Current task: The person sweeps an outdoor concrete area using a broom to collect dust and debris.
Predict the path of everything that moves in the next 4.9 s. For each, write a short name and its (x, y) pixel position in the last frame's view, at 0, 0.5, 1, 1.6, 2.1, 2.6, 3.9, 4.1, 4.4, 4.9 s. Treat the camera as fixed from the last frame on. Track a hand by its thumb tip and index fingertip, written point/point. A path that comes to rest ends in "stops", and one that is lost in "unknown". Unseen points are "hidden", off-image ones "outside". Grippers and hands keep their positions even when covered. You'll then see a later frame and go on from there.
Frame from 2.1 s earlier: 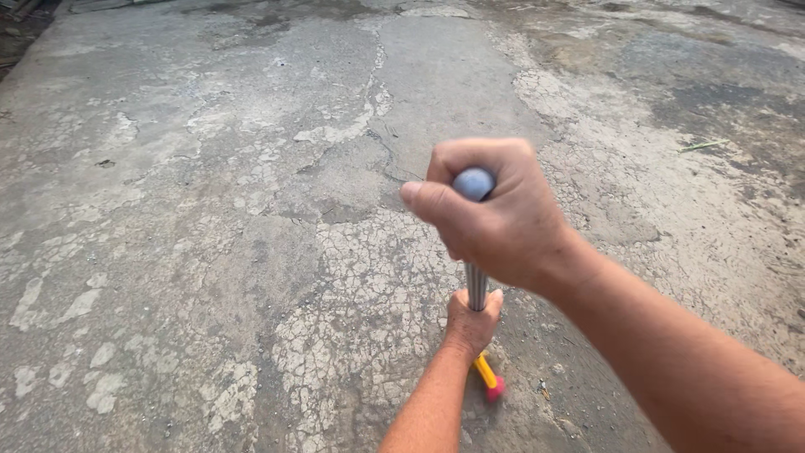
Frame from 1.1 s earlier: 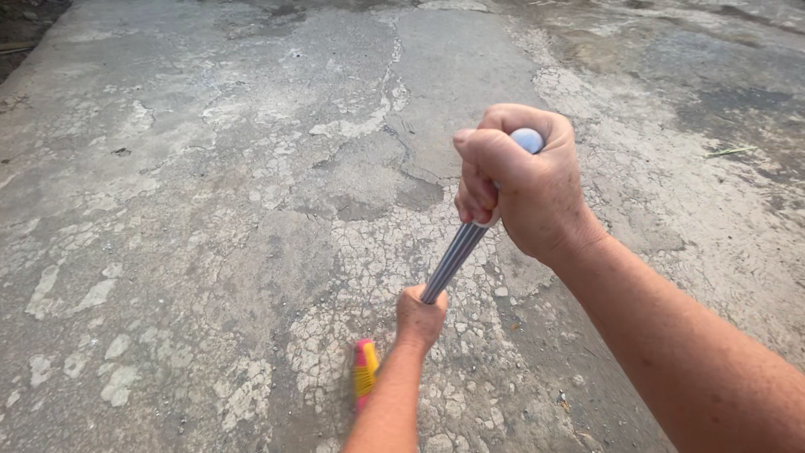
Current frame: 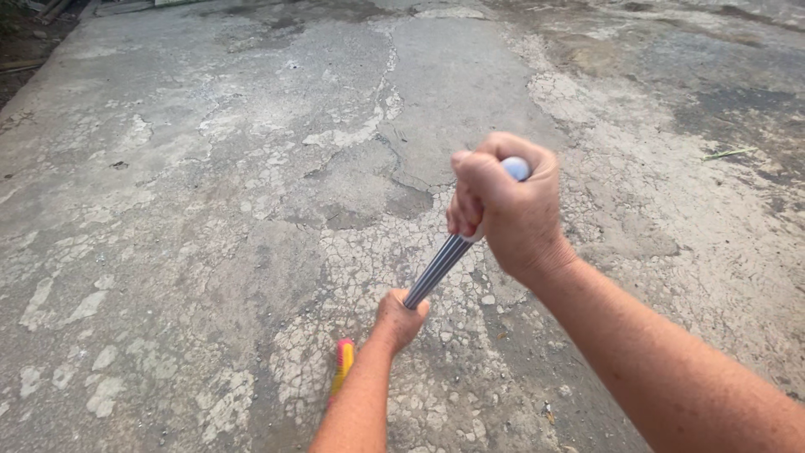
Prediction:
broom with striped handle and yellow-pink head: (420, 291) (503, 294) (570, 281) (485, 314) (569, 324) (592, 292) (529, 268) (550, 251) (534, 238) (592, 283)
left hand: (424, 305)/(421, 316) (504, 307)/(497, 320) (572, 295)/(562, 314) (472, 333)/(472, 350) (561, 336)/(558, 354) (587, 303)/(583, 323) (532, 285)/(528, 299) (549, 270)/(543, 286) (519, 263)/(516, 273) (573, 301)/(565, 310)
right hand: (464, 156)/(484, 189) (548, 156)/(569, 189) (601, 74)/(630, 125) (557, 144)/(586, 172) (618, 152)/(646, 184) (606, 145)/(640, 184) (539, 138)/(561, 169) (573, 95)/(596, 130) (653, 84)/(678, 118) (661, 159)/(680, 190)

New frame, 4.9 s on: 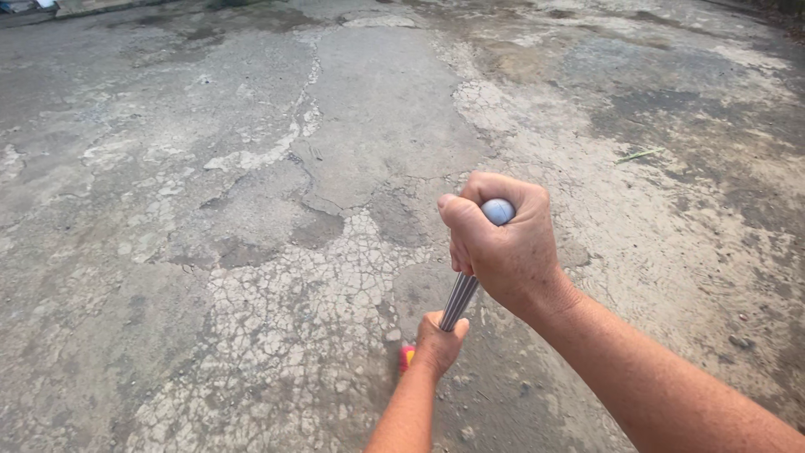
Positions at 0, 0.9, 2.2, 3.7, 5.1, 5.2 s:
broom with striped handle and yellow-pink head: (452, 316) (492, 307) (581, 310) (326, 274) (301, 198) (317, 199)
left hand: (465, 323)/(458, 333) (480, 317)/(478, 332) (571, 326)/(568, 330) (335, 288)/(335, 295) (310, 223)/(307, 231) (326, 225)/(327, 229)
right hand: (448, 199)/(465, 234) (580, 142)/(606, 180) (644, 169)/(662, 205) (360, 158)/(374, 183) (303, 78)/(317, 98) (311, 80)/(325, 99)

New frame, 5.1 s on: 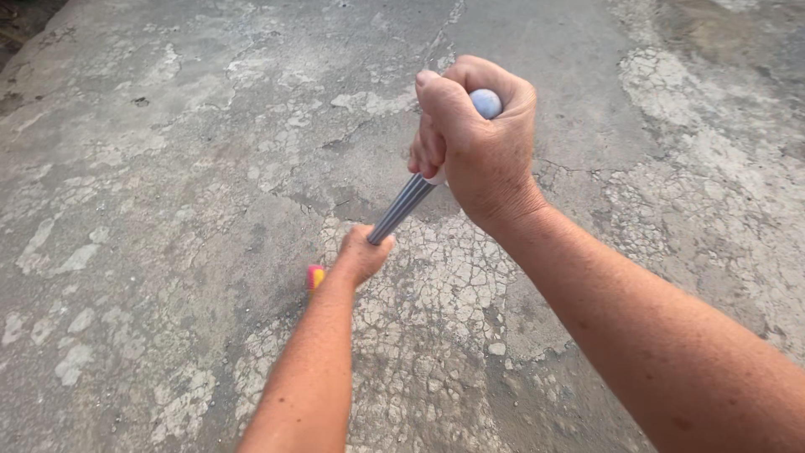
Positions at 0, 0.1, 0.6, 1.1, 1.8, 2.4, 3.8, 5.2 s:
broom with striped handle and yellow-pink head: (382, 230) (403, 237) (500, 246) (450, 220) (499, 296) (382, 245) (248, 248) (146, 246)
left hand: (389, 239)/(384, 247) (408, 247)/(407, 252) (506, 262)/(501, 270) (456, 239)/(453, 243) (539, 302)/(524, 322) (436, 253)/(429, 255) (309, 257)/(305, 260) (228, 248)/(222, 261)
right hand: (428, 82)/(442, 123) (441, 87)/(455, 128) (525, 33)/(536, 78) outside/(590, 43) (434, 112)/(449, 158) (282, 179)/(321, 215) (131, 183)/(149, 201) outside

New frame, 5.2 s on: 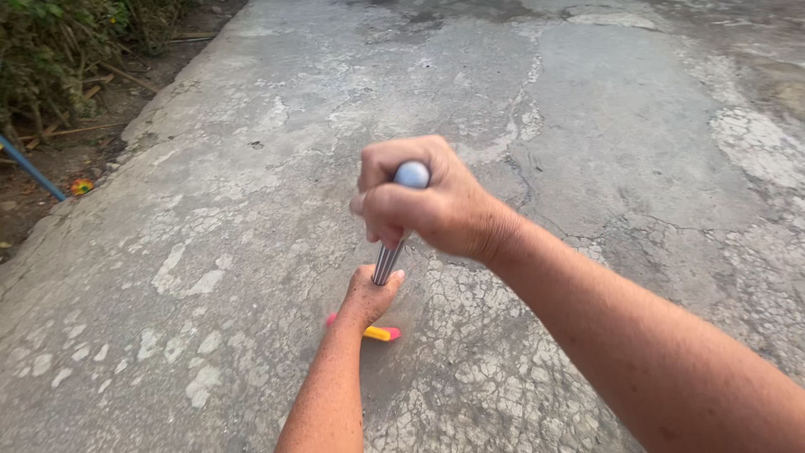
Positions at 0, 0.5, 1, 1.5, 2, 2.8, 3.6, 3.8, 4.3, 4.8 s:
broom with striped handle and yellow-pink head: (384, 269) (427, 237) (482, 278) (479, 250) (436, 279) (463, 292) (439, 297) (426, 321) (379, 311) (339, 315)
left hand: (402, 273)/(393, 286) (437, 252)/(429, 268) (497, 293)/(477, 306) (480, 274)/(471, 281) (443, 295)/(437, 301) (477, 314)/(462, 317) (470, 304)/(453, 314) (457, 336)/(438, 344) (417, 323)/(399, 334) (385, 320)/(368, 329)
right hand: (366, 203)/(387, 216) (490, 38)/(514, 68) (480, 153)/(502, 177) (601, 24)/(619, 38) (455, 151)/(475, 181) (479, 120)/(491, 155) (395, 177)/(412, 220) (396, 198)/(410, 230) (388, 78)/(405, 120) (272, 224)/(290, 258)

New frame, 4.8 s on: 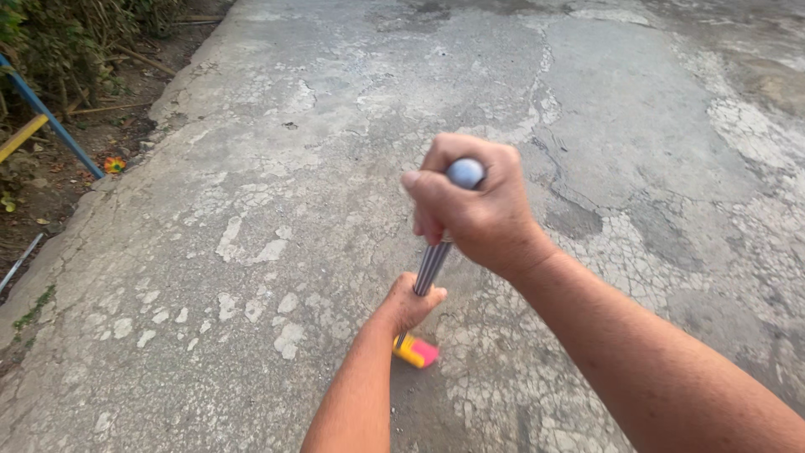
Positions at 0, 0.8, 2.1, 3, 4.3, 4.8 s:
broom with striped handle and yellow-pink head: (425, 279) (434, 265) (369, 287) (398, 276) (492, 363) (383, 371)
left hand: (444, 293)/(429, 302) (457, 276)/(446, 288) (392, 291)/(385, 303) (423, 283)/(412, 293) (522, 375)/(500, 379) (423, 380)/(405, 385)
right hand: (413, 179)/(432, 208) (394, 128)/(414, 168) (328, 229)/(355, 249) (353, 185)/(377, 211) (454, 255)/(479, 290) (328, 200)/(348, 245)

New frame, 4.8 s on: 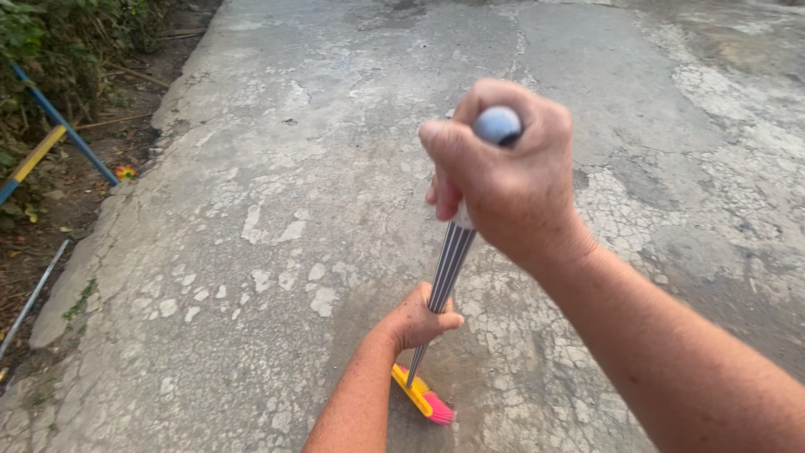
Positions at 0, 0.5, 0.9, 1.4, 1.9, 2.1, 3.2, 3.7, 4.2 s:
broom with striped handle and yellow-pink head: (440, 294) (395, 282) (372, 263) (362, 280) (337, 293) (335, 281) (310, 247) (292, 297) (322, 246)
left hand: (458, 321)/(443, 327) (440, 293)/(418, 304) (415, 283)/(396, 289) (406, 298)/(390, 311) (377, 319)/(358, 329) (371, 304)/(355, 313) (353, 254)/(341, 276) (330, 307)/(320, 327) (359, 258)/(348, 277)
right hand: (429, 111)/(444, 149) (332, 135)/(351, 172) outside/(340, 69) (299, 109)/(313, 139) (314, 74)/(330, 105) (358, 7)/(374, 50) (278, 18)/(294, 71) (253, 149)/(282, 169) (316, 2)/(321, 31)

